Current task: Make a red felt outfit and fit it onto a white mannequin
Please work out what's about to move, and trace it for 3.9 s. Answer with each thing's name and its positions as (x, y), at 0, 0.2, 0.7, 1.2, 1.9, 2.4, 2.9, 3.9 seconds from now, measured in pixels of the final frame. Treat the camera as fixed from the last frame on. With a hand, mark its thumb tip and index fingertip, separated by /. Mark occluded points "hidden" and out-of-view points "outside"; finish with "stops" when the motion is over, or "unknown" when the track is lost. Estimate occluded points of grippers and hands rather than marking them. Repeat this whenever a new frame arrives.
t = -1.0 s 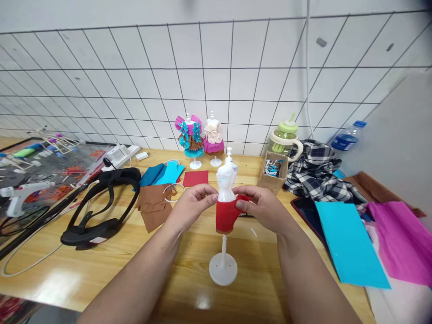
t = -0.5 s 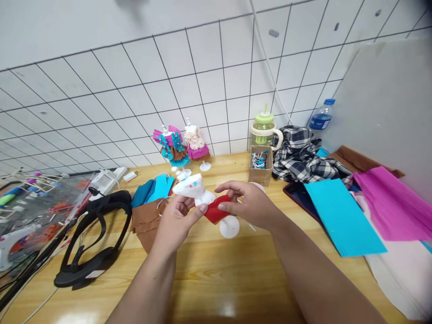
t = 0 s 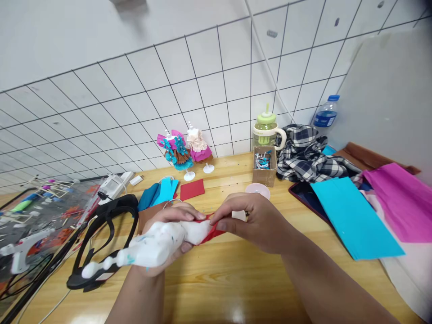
white mannequin on a stand: (188, 233) (183, 241) (191, 259) (193, 286) (203, 300) (190, 323) (187, 297) (159, 227)
red felt skirt wrap: (213, 231) (208, 240) (213, 247) (213, 258) (211, 257) (204, 270) (199, 258) (184, 218)
left hand: (192, 248)/(192, 221) (190, 259)/(192, 229) (189, 265)/(205, 248) (189, 274)/(210, 273) (190, 288)/(224, 289) (180, 312)/(202, 304) (179, 295)/(188, 279) (168, 232)/(164, 212)
right hand: (215, 226)/(210, 226) (211, 238)/(209, 230) (210, 248)/(213, 243) (214, 263)/(216, 259) (210, 263)/(211, 258) (217, 249)/(216, 242) (211, 227)/(211, 233) (197, 219)/(199, 217)

